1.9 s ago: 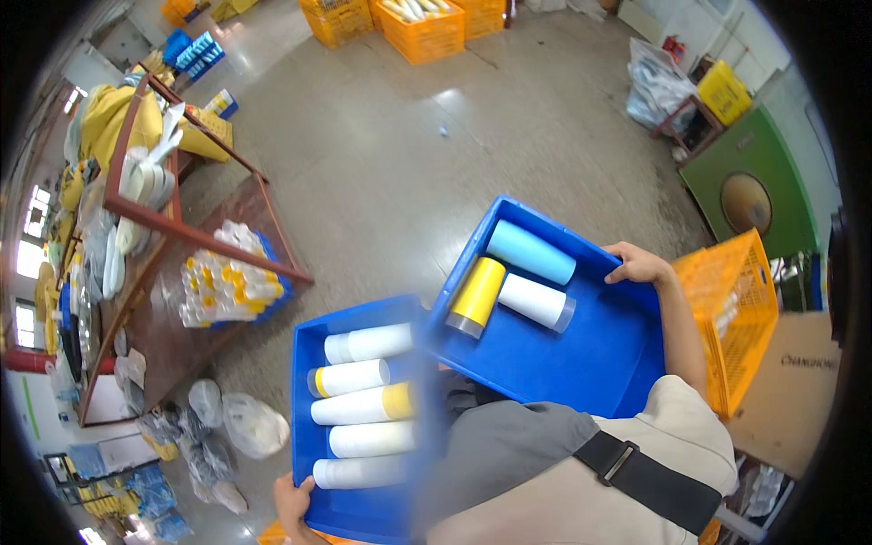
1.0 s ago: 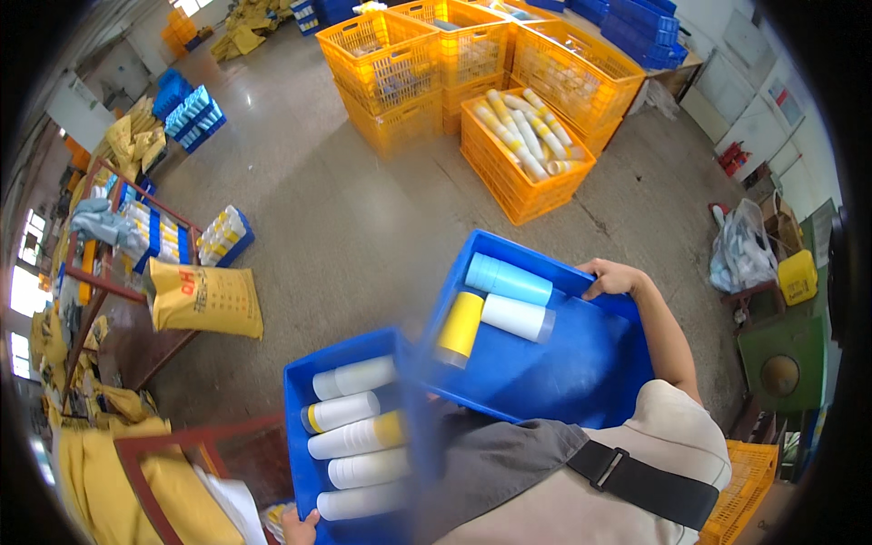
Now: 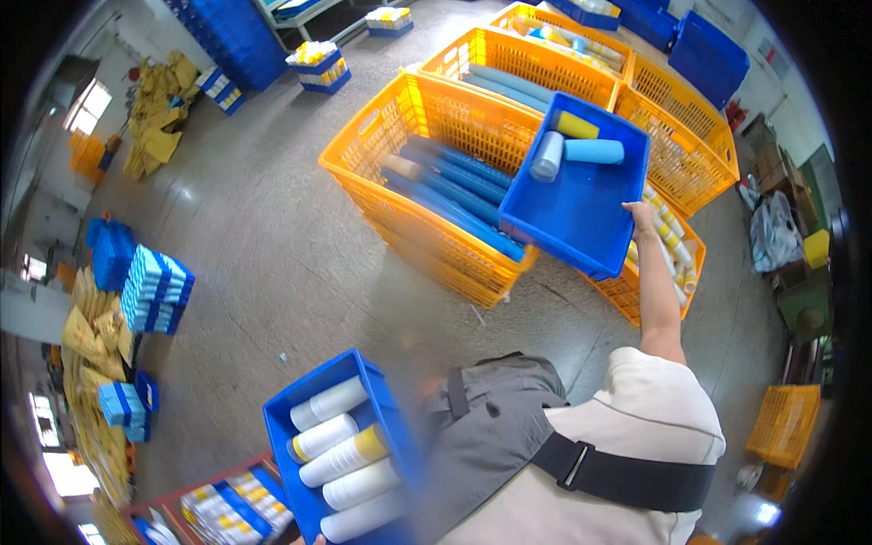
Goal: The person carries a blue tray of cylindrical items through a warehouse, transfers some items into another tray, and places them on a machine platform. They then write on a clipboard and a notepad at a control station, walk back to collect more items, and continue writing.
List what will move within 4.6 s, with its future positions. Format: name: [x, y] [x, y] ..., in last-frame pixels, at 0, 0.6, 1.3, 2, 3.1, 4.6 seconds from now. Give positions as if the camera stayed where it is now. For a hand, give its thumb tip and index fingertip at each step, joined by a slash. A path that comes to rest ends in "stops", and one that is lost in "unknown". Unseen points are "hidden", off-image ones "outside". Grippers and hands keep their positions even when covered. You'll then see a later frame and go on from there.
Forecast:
blue plastic tray with yellow, white and light blue tubes: [578, 184] [553, 181] [372, 60] [332, 14] outside outside
blue plastic tray with five white tubes: [343, 456] [311, 87] [396, 46] stops
light blue tube: [594, 151] [575, 152] [377, 25] [331, 22] outside hidden
left hand: [330, 539]/[314, 532] [259, 124]/[258, 126] [344, 45]/[357, 45] [300, 11]/[317, 18] outside outside
right hand: [623, 206]/[623, 203] [578, 207]/[582, 209] [365, 54]/[391, 61] [340, 28]/[341, 25] outside/[393, 2] outside

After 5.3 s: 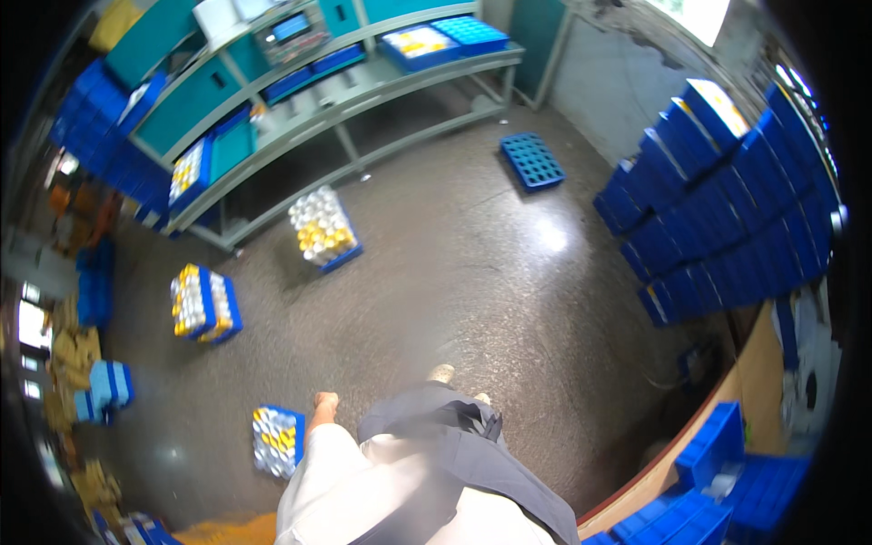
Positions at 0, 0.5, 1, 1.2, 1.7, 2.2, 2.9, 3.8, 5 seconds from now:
left hand: [333, 395]/[335, 401] [363, 382]/[362, 386] [263, 147]/[263, 144] [247, 54]/[246, 59] outside [443, 10]/[445, 11] [449, 43]/[444, 49] [322, 15]/[323, 12] [267, 38]/[264, 40]
right hand: [681, 518]/[676, 519] [490, 271]/[494, 260] [432, 195]/[436, 195] [413, 167]/[416, 169] [428, 105]/[430, 109] [477, 77]/[481, 81] [446, 38]/[443, 32] unknown

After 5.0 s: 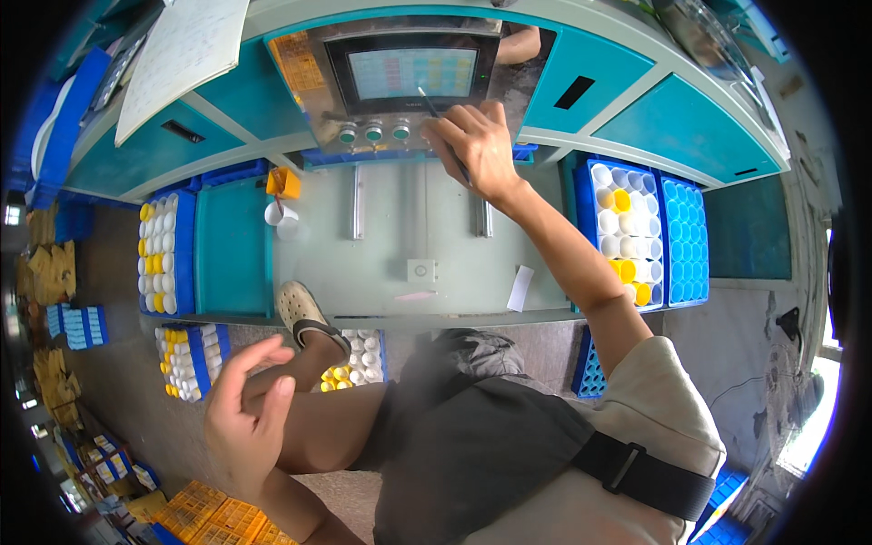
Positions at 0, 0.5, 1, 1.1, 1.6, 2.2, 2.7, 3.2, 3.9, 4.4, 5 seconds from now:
black pen: [444, 134] [517, 1] outside outside outside outside outside stops
right hand: [430, 136]/[434, 133] outside outside outside outside outside outside outside outside outside outside

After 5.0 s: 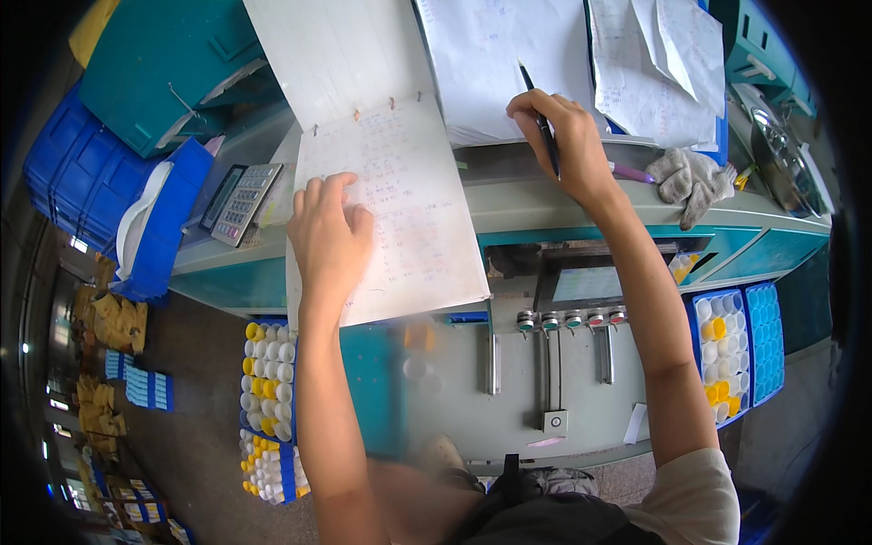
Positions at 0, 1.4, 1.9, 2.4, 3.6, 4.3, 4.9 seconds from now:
left hand: [355, 211]/[353, 185] [345, 212]/[351, 191] [346, 211]/[351, 190] [348, 212]/[353, 191] [360, 210]/[370, 182] stops

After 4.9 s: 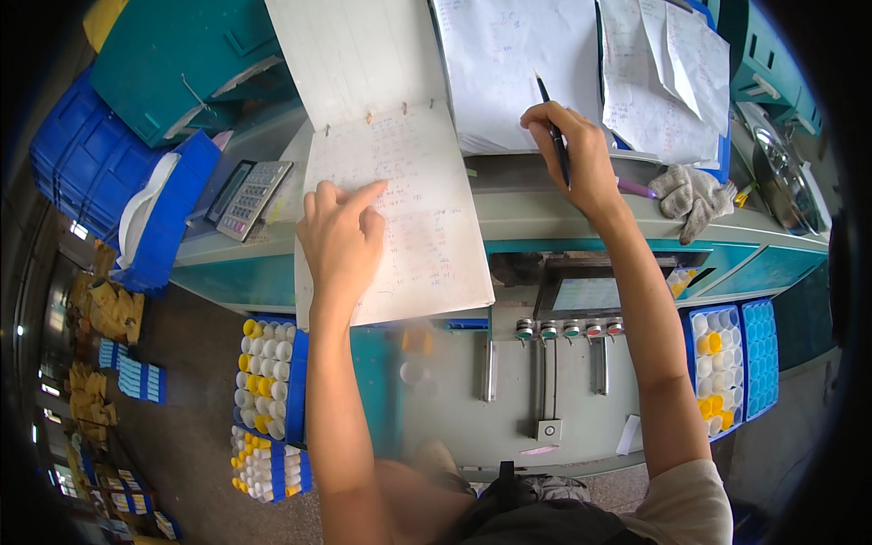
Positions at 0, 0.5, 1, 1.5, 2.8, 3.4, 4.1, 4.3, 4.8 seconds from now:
black pen: [553, 130] [554, 130] [552, 131] hidden [602, 346] [605, 349] [605, 341] [612, 347] [620, 351]
left hand: [371, 215]/[382, 191] [367, 212]/[382, 189] [364, 208]/[379, 186] [354, 195]/[370, 176] [356, 165]/[353, 149] [357, 167]/[352, 150] [361, 178]/[360, 158] [370, 192]/[373, 173] [375, 196]/[375, 179]

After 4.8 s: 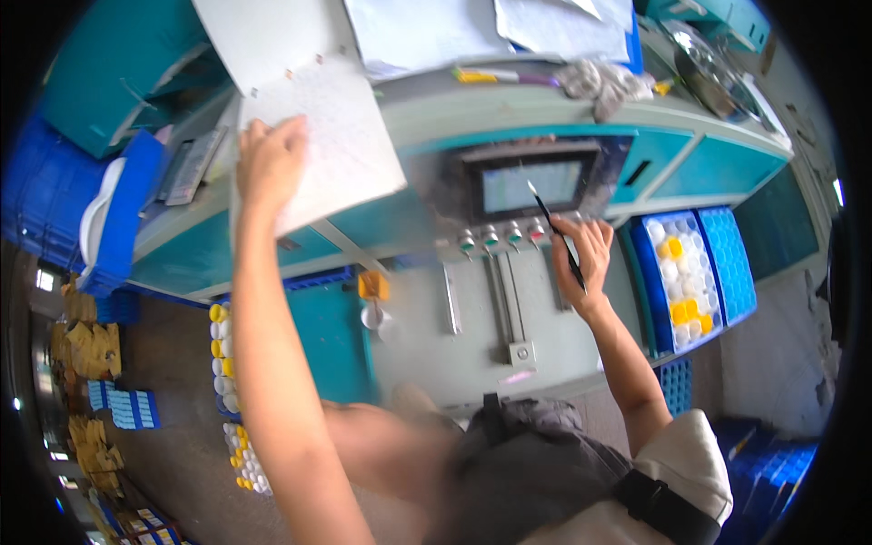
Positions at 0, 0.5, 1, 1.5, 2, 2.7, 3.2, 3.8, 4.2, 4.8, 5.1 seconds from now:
black pen: [560, 236] [555, 226] [563, 242] [569, 240] [571, 238] [573, 237] [580, 231] [581, 241] [581, 223] [573, 235] [559, 230]
left hand: [299, 133]/[298, 122] [280, 118]/[278, 107] [278, 122]/[271, 109] [278, 123]/[269, 111] [286, 128]/[297, 118] [281, 126]/[286, 113] [274, 125]/[279, 113] [272, 126]/[277, 113] [279, 134]/[287, 117] [297, 136]/[301, 122] [289, 132]/[294, 117]
right hand: [559, 236]/[556, 219] [552, 226]/[551, 210] [562, 237]/[559, 226] [564, 234]/[563, 222] [572, 237]/[569, 219] [571, 234]/[568, 219] [578, 230]/[576, 217] [579, 237]/[578, 226] [576, 224]/[577, 210] [572, 234]/[571, 216] [555, 234]/[556, 216]

